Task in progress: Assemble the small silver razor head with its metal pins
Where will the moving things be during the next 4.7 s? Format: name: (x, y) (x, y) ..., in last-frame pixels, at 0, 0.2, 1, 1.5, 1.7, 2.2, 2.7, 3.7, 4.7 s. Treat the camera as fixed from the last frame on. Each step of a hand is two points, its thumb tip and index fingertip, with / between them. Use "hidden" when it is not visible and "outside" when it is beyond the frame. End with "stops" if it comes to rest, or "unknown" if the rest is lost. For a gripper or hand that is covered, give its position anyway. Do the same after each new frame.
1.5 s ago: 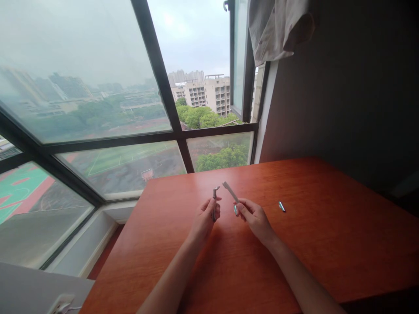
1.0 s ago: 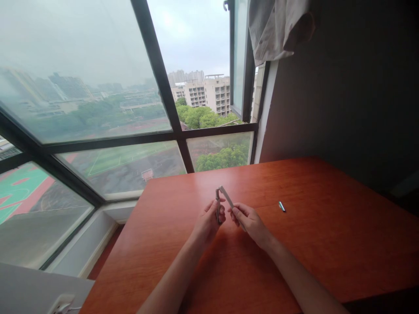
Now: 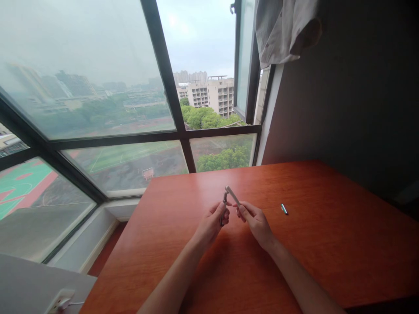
silver razor handle: (224, 203) (218, 201) stops
left hand: (225, 203)/(230, 205) (220, 200)/(225, 201) (220, 203)/(224, 201) (219, 203)/(224, 202) (218, 202)/(223, 200) stops

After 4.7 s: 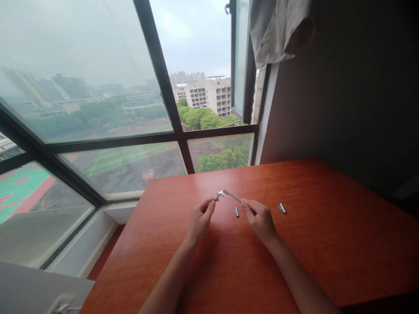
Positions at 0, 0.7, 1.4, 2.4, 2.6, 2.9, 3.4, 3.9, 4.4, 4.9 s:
right hand: (244, 204)/(238, 205) (244, 204)/(238, 205) (243, 205)/(237, 210) stops

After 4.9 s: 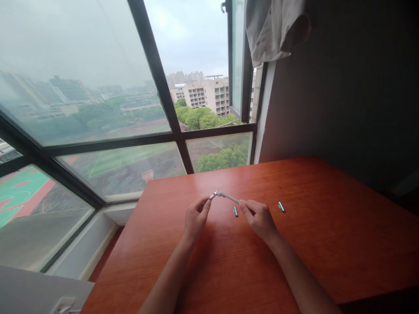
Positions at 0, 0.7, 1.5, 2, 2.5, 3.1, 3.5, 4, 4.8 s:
silver razor handle: (211, 197) (215, 200) (215, 199) (215, 198) (220, 205) stops
left hand: (212, 202)/(213, 199) (214, 205)/(218, 201) (214, 204)/(217, 200) (215, 202)/(218, 200) (219, 205)/(226, 205) stops
right hand: (242, 205)/(238, 211) (243, 204)/(238, 205) (243, 204)/(238, 207) (242, 203)/(237, 206) (241, 204)/(237, 204) (243, 203)/(238, 203) stops

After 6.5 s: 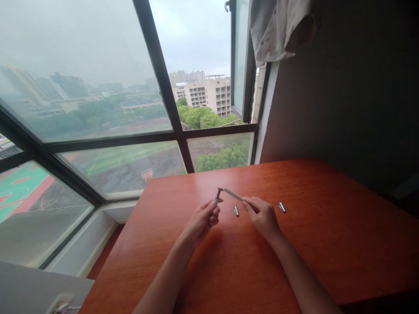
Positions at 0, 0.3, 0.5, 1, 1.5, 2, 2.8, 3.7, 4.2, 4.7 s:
right hand: (245, 203)/(241, 203) (244, 202)/(241, 210) (243, 203)/(238, 212) (239, 205)/(232, 206) stops

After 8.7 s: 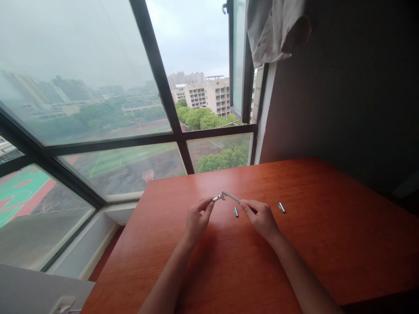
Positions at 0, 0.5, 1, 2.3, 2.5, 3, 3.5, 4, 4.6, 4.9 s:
right hand: (243, 204)/(238, 207) (243, 204)/(238, 207) (243, 204)/(239, 208) (242, 207)/(237, 210) (242, 206)/(237, 209) (243, 205)/(238, 208) (242, 206)/(237, 208) (242, 204)/(238, 210) (242, 204)/(239, 212) (241, 206)/(239, 216)

